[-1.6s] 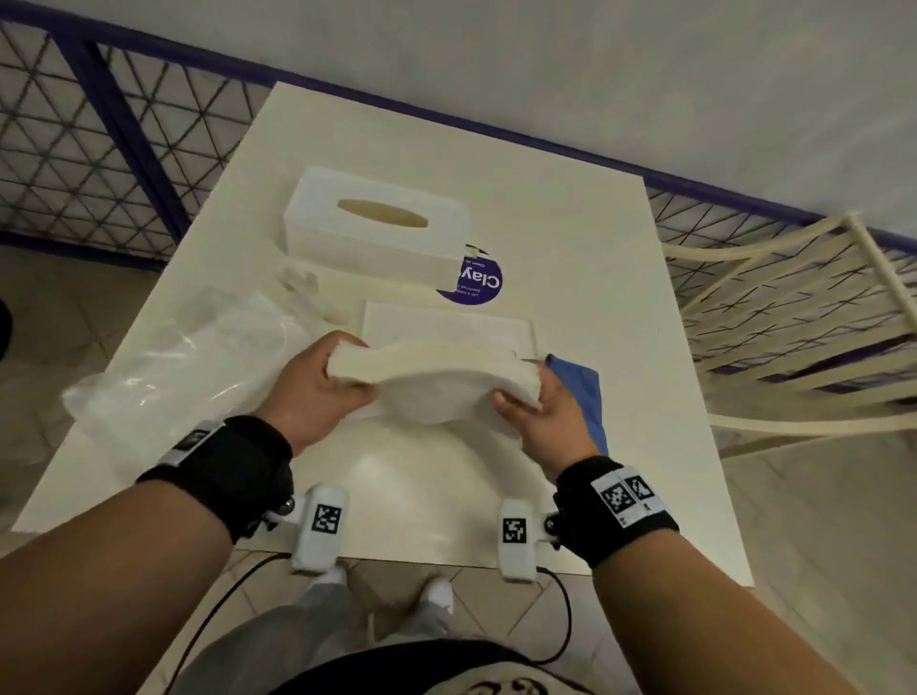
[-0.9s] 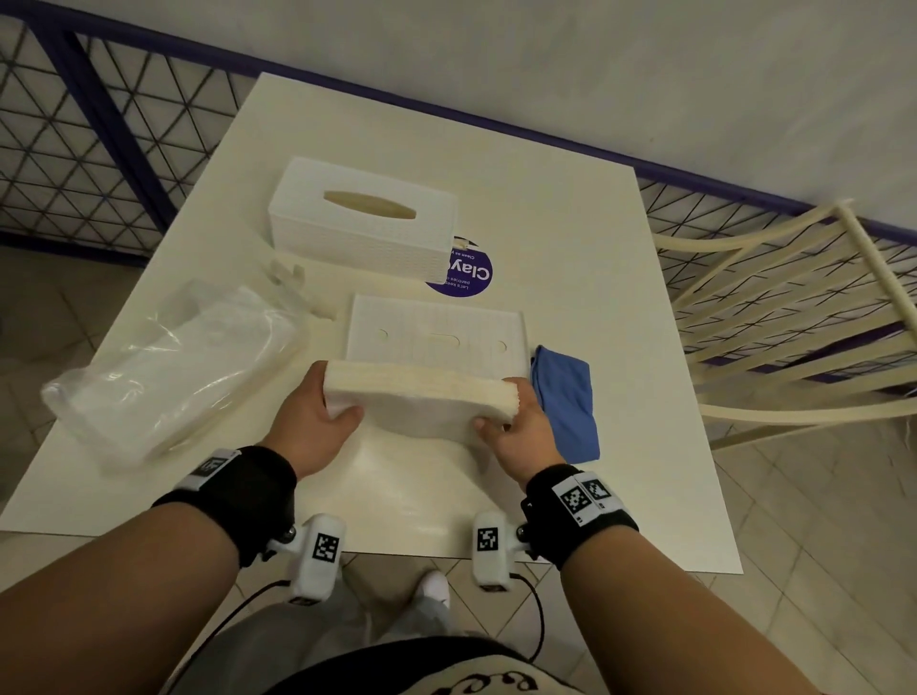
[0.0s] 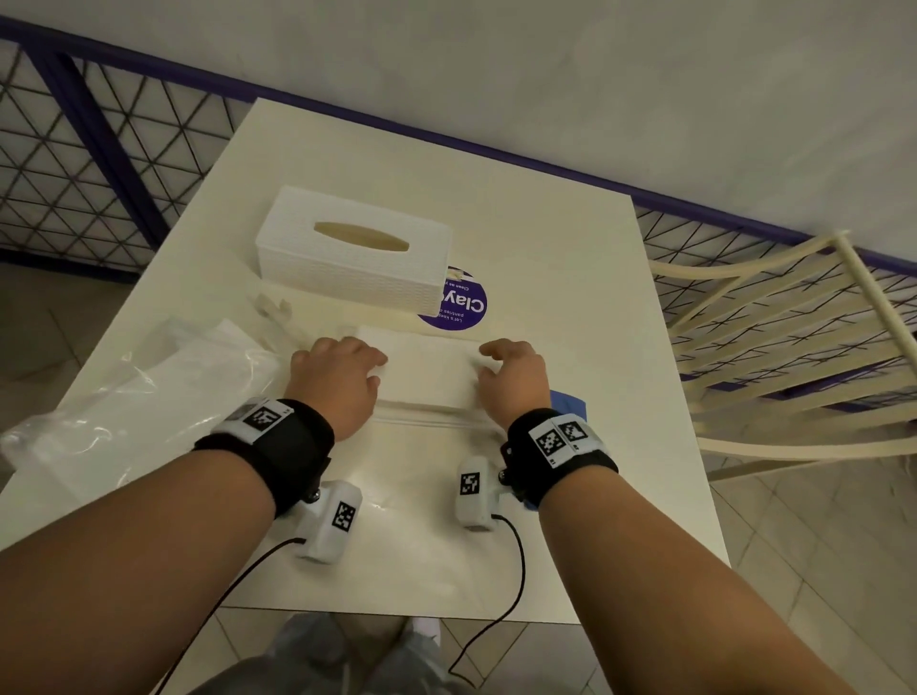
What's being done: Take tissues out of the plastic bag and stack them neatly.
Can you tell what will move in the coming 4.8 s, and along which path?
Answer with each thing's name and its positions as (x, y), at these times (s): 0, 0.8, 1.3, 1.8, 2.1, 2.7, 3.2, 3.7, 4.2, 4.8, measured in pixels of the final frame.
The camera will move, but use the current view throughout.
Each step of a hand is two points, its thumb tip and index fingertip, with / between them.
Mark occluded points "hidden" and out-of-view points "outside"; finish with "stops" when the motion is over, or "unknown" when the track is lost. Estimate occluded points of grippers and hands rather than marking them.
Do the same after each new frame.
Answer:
white tissue stack: hidden hidden (176, 393) (154, 375) (182, 310) (387, 411) (407, 438) (442, 348) (429, 362) (432, 372)
clear plastic bag: (143, 401) (149, 398) (141, 417) (124, 416) (152, 404) (139, 421) stops
left hand: (376, 371)/(385, 348) (196, 454)/(108, 355) (202, 465)/(113, 369) (195, 472)/(103, 375) (205, 461)/(109, 374) (332, 417)/(324, 387) (349, 450)/(339, 407) (382, 346)/(367, 312) (374, 358)/(358, 324) (230, 387)/(121, 317)
right hand: (486, 367)/(480, 348) (232, 348)/(252, 334) (231, 362)/(247, 337) (214, 328)/(225, 321) (242, 250)/(260, 244) (450, 406)/(459, 385) (468, 469)/(477, 426) (510, 361)/(530, 332) (495, 370)/(509, 341) (289, 327)/(278, 314)

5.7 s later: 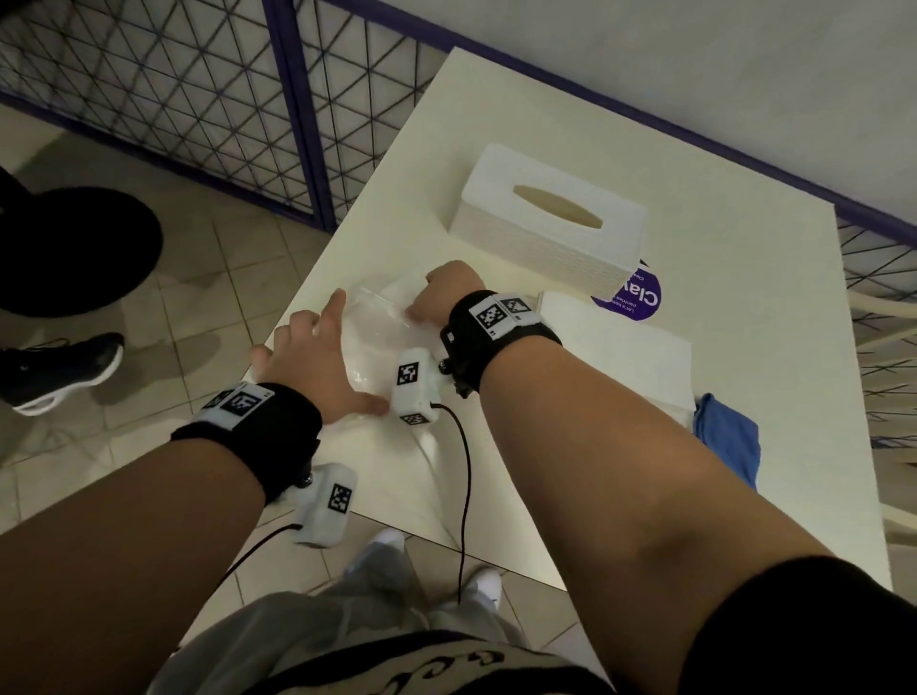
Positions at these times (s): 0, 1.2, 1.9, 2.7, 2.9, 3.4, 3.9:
white tissue stack: (380, 341) (618, 405) (624, 331) (592, 345) stops
clear plastic bag: (365, 348) (391, 327) stops
left hand: (393, 404)/(336, 290) (551, 384)/(568, 378) (582, 311)/(568, 275) (559, 372)/(542, 292) (604, 368)/(585, 280) (598, 366)/(596, 316) (595, 364)/(591, 314)
right hand: (415, 307)/(426, 315) (658, 434)/(680, 427) (708, 345)/(739, 320) (660, 410)/(710, 344) (686, 383)/(719, 317) (626, 359)/(648, 327) (625, 357)/(647, 328)

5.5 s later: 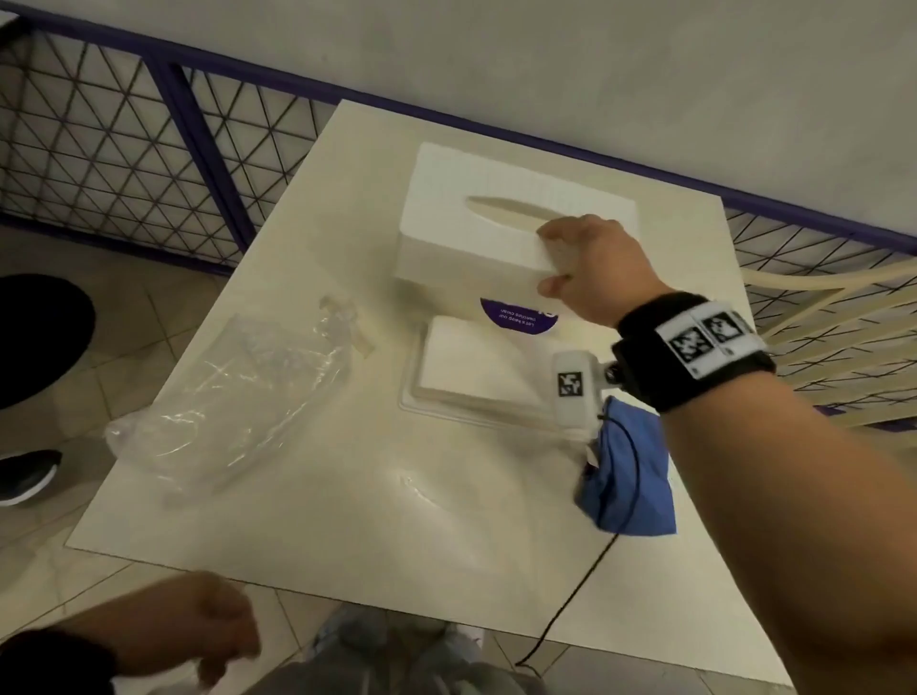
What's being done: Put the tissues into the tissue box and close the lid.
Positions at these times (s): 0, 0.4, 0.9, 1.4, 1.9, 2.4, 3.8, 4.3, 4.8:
white slotted tissue box lid: hidden (518, 348) (511, 363) (507, 364) (496, 360) (493, 360) (492, 349) stops

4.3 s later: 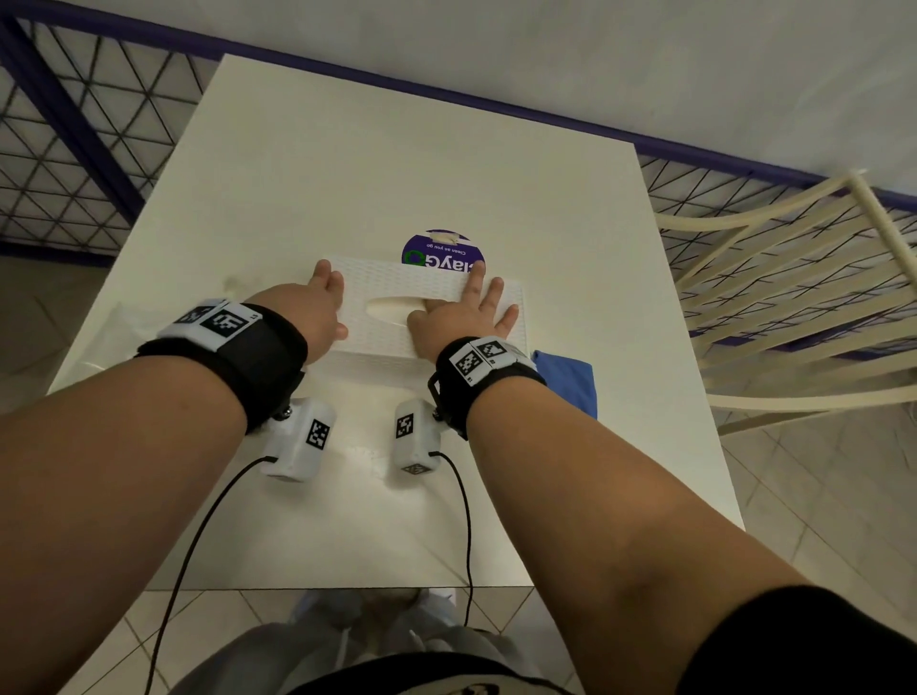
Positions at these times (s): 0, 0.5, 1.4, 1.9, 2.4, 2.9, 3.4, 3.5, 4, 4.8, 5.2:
white slotted tissue box lid: (415, 315) (416, 315) (414, 312) (426, 303) (431, 278) (437, 284) stops
clear plastic bag: (115, 338) (115, 338) (115, 338) (115, 338) (115, 338) (115, 338) outside outside (164, 378) (369, 414) (363, 351)
left hand: (335, 323)/(327, 268) (333, 323)/(329, 269) (329, 325)/(330, 269) (342, 339)/(347, 323) (342, 323)/(357, 296) (172, 314)/(112, 283) (134, 367)/(95, 363) (132, 345)/(143, 361) (280, 331)/(299, 314) (388, 319)/(346, 310) (384, 331)/(374, 331)
right hand: (418, 319)/(421, 303) (415, 311)/(413, 314) (441, 283)/(435, 288) (476, 334)/(504, 306) (478, 306)/(505, 281) (271, 338)/(303, 361) (169, 393)/(192, 394) (182, 384)/(193, 371) (368, 343)/(362, 324) (470, 380)/(450, 367) (453, 354)/(443, 340)

